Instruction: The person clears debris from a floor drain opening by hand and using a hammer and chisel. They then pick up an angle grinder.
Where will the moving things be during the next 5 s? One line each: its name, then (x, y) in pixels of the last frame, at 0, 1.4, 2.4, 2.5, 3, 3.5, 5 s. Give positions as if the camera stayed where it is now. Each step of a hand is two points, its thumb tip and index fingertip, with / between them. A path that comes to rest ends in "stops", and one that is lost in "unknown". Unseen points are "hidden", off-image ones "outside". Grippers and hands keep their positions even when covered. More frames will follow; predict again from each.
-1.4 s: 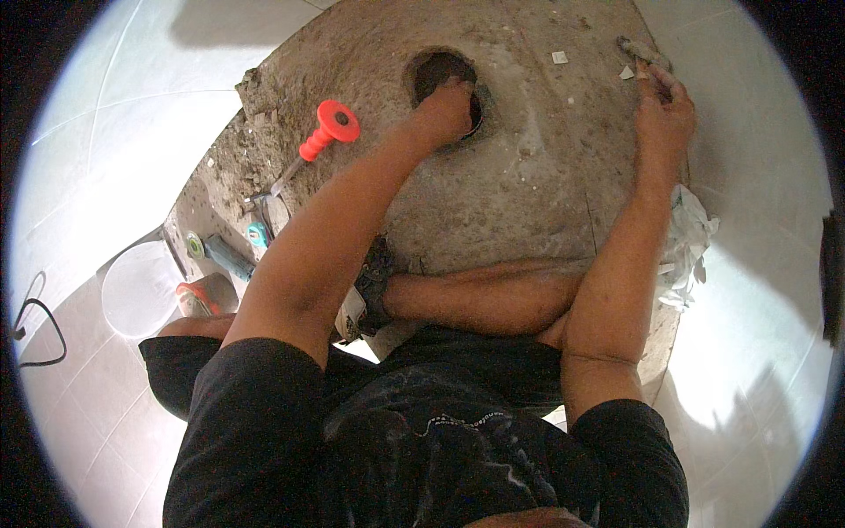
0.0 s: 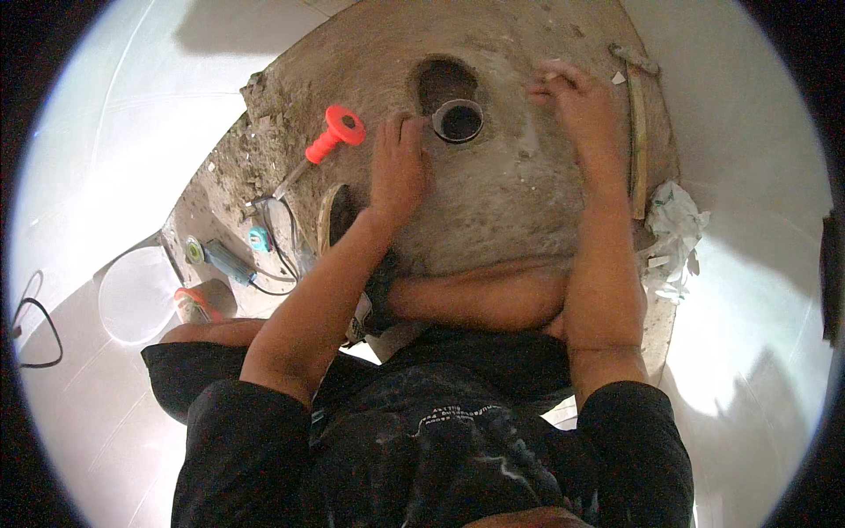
wooden-handled hammer: (639, 129) (639, 129) (639, 129) (639, 129) (639, 129) (639, 129) (642, 107)
left hand: (423, 152)/(420, 118) (450, 156)/(427, 126) (449, 154)/(423, 121) (447, 156)/(419, 125) (437, 156)/(411, 125) (450, 126)/(454, 116) (395, 133)/(375, 129)
right hand: (553, 78)/(543, 69) (456, 86)/(459, 81) (451, 91)/(453, 81) (436, 64)/(443, 55) (605, 113)/(611, 105) (565, 71)/(570, 71) (625, 105)/(649, 100)

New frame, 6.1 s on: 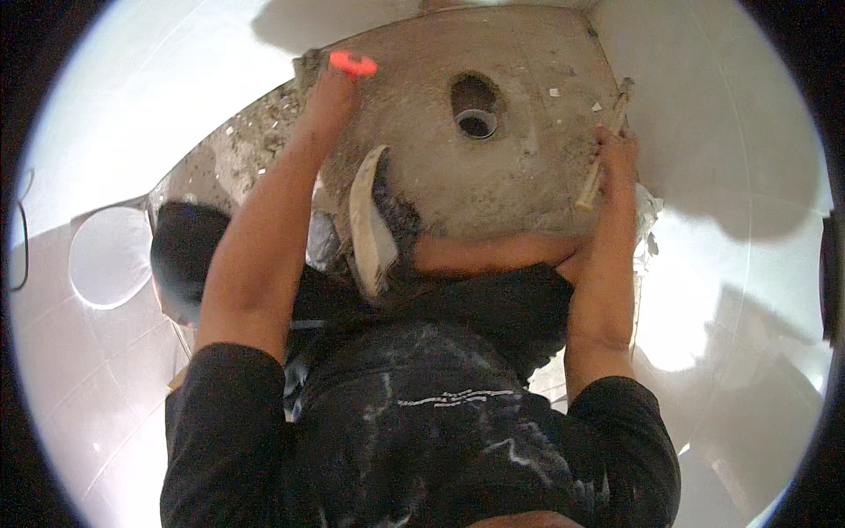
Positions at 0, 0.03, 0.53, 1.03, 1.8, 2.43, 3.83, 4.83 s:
chisel with orange hand guard: (346, 71) (329, 62) (369, 44) (447, 18) (496, 73) (489, 67) (491, 72) (485, 65)
wooden-handled hammer: (609, 137) (607, 133) (730, 305) (671, 300) (569, 180) (563, 170) (551, 99) (567, 153)
left hand: (352, 79)/(347, 68) (341, 68)/(336, 55) outside outside (519, 84)/(515, 75) (521, 69)/(511, 67) (519, 78)/(512, 68) (505, 80)/(498, 77)
right hand: (603, 124)/(610, 126) (602, 118)/(604, 120) (719, 281)/(737, 224) (627, 315)/(641, 288) (553, 209)/(560, 204) (549, 203)/(558, 197) (561, 128)/(560, 142) (554, 176)/(556, 192)

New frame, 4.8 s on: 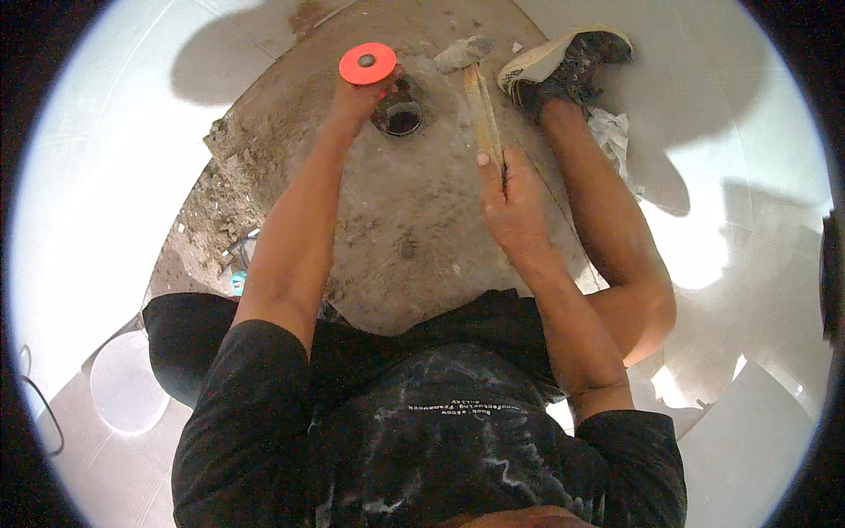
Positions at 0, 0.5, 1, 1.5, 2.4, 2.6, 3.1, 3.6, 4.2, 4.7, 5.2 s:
chisel with orange hand guard: (368, 69) (377, 64) (380, 51) (369, 58) (370, 74) (369, 74) (398, 61) (402, 70) (395, 75) (415, 58) (410, 65)
wooden-handled hammer: (485, 125) (472, 109) (524, 58) (479, 85) (417, 81) (501, 77) (514, 156) (656, 63) (523, 100) (523, 146) (610, 51)
left hand: (398, 72)/(390, 71) (397, 68)/(392, 58) (407, 55)/(399, 49) (398, 62)/(391, 61) (393, 72)/(387, 59) (396, 74)/(388, 67) (422, 61)/(411, 50) (420, 71)/(412, 58) (415, 71)/(408, 62) (442, 64)/(431, 51) (429, 69)/(424, 54)
right hand: (482, 156)/(494, 169) (470, 137)/(483, 145) (509, 82)/(504, 98) (476, 106)/(481, 127) (426, 109)/(448, 111) (490, 113)/(499, 127) (510, 179)/(513, 201) (527, 90)/(517, 85) (509, 136)/(515, 159) (515, 172)/(516, 194) (499, 106)/(495, 119)

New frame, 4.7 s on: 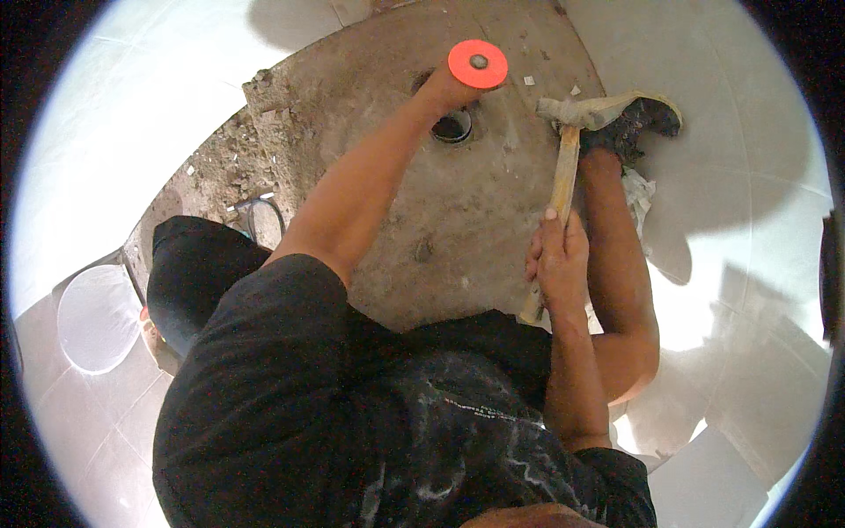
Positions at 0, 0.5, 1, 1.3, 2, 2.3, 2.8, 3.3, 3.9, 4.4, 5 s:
chisel with orange hand guard: (475, 70) (468, 74) (468, 74) (423, 71) (312, 35) (99, 176) (161, 139) (160, 189) (145, 188) (154, 230) (149, 232)
wooden-handled hammer: (564, 187) (685, 144) (554, 121) (602, 137) (542, 200) (527, 180) (519, 178) (502, 158) (475, 115) (474, 112) (474, 107)
left hand: (500, 84)/(492, 67) (486, 84)/(484, 69) (486, 84)/(483, 69) (451, 72)/(445, 54) outside (141, 58)/outside (184, 155)/(178, 141) (169, 221)/(162, 172) (145, 205)/(137, 160) (152, 201)/(145, 157) (154, 197)/(148, 150)
right hand: (551, 210)/(545, 230) (579, 158)/(562, 163) (517, 149)/(533, 150) (559, 164)/(558, 167) (540, 230)/(557, 222) (515, 206)/(529, 199) (500, 205)/(522, 194) (499, 195)/(511, 179) (492, 130)/(508, 125) (496, 133)/(515, 131) (494, 131)/(513, 130)

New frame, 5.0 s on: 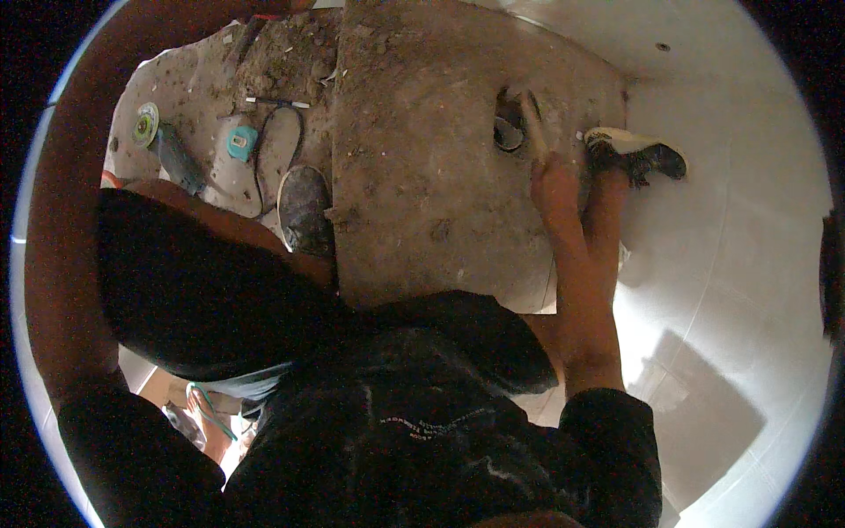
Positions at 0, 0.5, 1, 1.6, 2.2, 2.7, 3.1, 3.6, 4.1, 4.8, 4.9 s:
chisel with orange hand guard: (256, 24) (250, 17) outside outside outside outside outside outside outside outside outside
wooden-handled hammer: (536, 132) (527, 145) (549, 138) (535, 136) (515, 138) (556, 131) (515, 145) (536, 130) (528, 142) (566, 201) (573, 186)
left hand: outside outside outside outside outside outside outside outside outside (289, 2)/outside (293, 3)/outside
right hand: (544, 159)/(554, 166) (540, 154)/(551, 148) (546, 169)/(555, 165) (522, 163)/(531, 164) (515, 154)/(523, 150) (525, 153)/(525, 152) (503, 162)/(513, 161) (516, 152)/(518, 163) (527, 164)/(539, 165) (551, 221)/(563, 214) (562, 209)/(573, 201)

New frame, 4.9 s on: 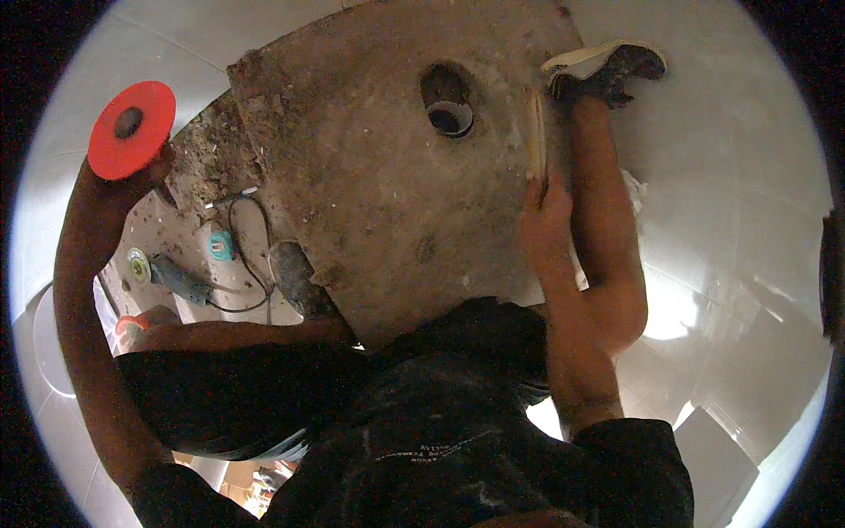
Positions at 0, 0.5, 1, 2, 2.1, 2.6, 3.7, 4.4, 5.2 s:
chisel with orange hand guard: (137, 140) (150, 125) (157, 124) (166, 136) (191, 142) (258, 117) (161, 214) (198, 300) hidden
wooden-handled hammer: (537, 143) (502, 93) (502, 148) (539, 133) (534, 135) (535, 137) hidden (215, 237) hidden
left hand: (158, 166)/(153, 138) (171, 154)/(164, 123) (174, 150)/(169, 117) (179, 162)/(173, 144) (192, 171)/(188, 152) (250, 140)/(256, 112) (183, 238)/(178, 232) (215, 294)/(210, 295) (165, 345)/(174, 314)
right hand: (535, 174)/(546, 158) (518, 119)/(524, 108) (527, 127)/(535, 110) (535, 160)/(550, 141) (534, 162)/(551, 137) (538, 162)/(558, 142) (373, 224)/(365, 190) (483, 266)/(484, 246) (463, 267)/(469, 257)

